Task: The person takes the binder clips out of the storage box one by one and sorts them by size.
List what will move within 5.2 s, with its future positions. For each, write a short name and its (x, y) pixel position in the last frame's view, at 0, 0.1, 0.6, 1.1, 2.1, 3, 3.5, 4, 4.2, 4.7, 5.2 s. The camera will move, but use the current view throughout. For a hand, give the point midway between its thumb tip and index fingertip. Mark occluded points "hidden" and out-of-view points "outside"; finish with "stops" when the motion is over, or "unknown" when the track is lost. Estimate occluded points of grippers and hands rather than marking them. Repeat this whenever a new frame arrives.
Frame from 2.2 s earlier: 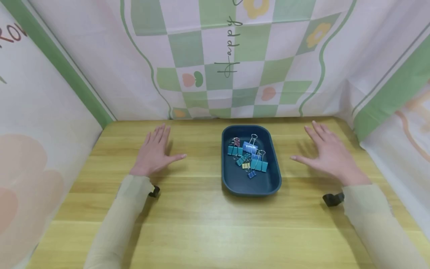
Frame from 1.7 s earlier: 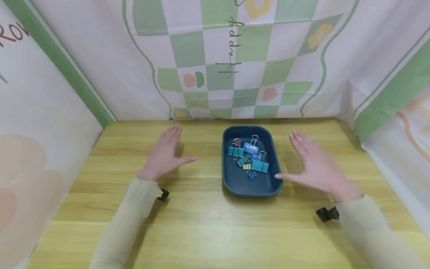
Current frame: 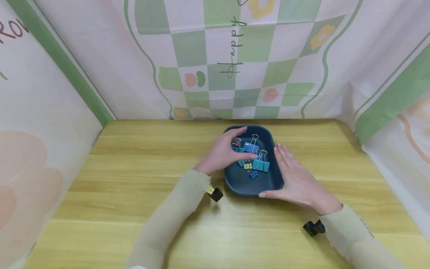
large teal binder clip: (261, 164) (261, 164) (261, 164) (261, 165) (261, 160) (241, 144) (208, 137) (198, 141) stops
left hand: (261, 142) (265, 143) (275, 151) (274, 155) (270, 148) (254, 135) (219, 128) (210, 133) (209, 131) (207, 139) (205, 140)

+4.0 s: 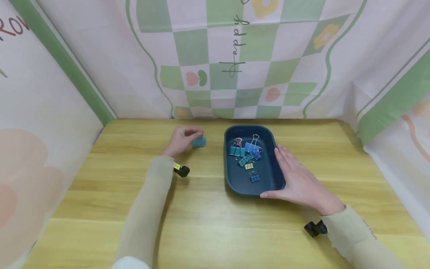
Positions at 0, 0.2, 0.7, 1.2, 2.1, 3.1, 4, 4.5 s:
left hand: (211, 132) (210, 130) (208, 138) (206, 140) (216, 130) (248, 139) (249, 146) (249, 151)

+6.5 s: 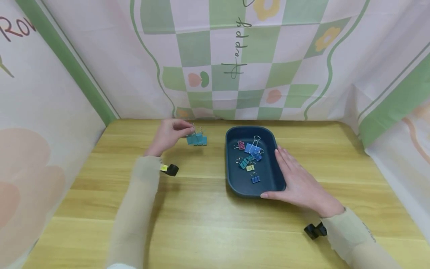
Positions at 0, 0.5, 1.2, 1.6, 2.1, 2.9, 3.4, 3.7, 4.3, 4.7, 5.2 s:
large teal binder clip: (194, 139) (178, 146) (175, 141) stops
left hand: (203, 129) (186, 135) (184, 130) (182, 138) (182, 140) (193, 124) (226, 129) (245, 135) (260, 141) (262, 144) (262, 153)

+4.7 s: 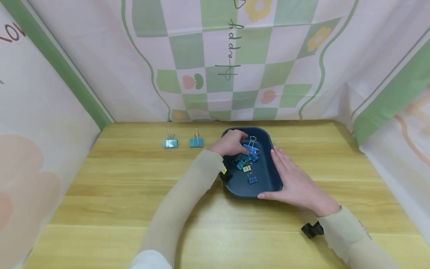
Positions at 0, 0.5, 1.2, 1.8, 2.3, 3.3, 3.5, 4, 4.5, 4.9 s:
large blue binder clip: (251, 149) (254, 152) (257, 157) (261, 157) (252, 141) (168, 131) (156, 132) (147, 141) stops
left hand: (258, 145) (259, 154) (263, 157) (267, 153) (257, 136) (173, 128) (161, 130) (153, 139) (154, 141) (148, 132)

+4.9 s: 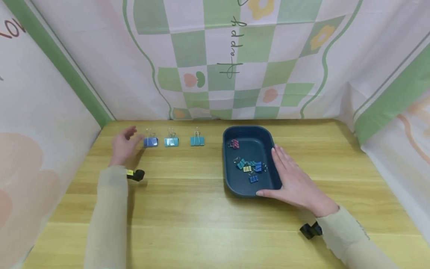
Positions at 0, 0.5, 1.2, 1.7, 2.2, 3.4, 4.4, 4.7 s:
medium blue binder clip: (258, 167) (258, 167) (258, 167) (258, 167) (258, 167) (258, 167) (261, 175) (259, 176)
left hand: (148, 130) (166, 113) (211, 127) (240, 147) (258, 156) (271, 166) (269, 176) (269, 177)

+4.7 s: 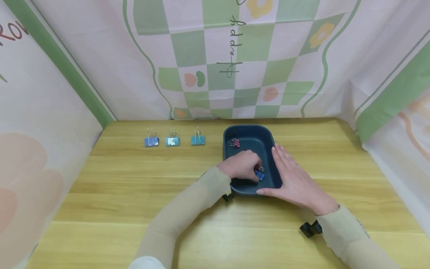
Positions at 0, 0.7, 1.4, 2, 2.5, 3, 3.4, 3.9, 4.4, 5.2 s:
medium blue binder clip: (259, 175) (240, 141) (189, 148) (200, 156) stops
left hand: (269, 176) (250, 143) (199, 150) (210, 159) (219, 147) (241, 152) (249, 155) (249, 157) (246, 161) (244, 162)

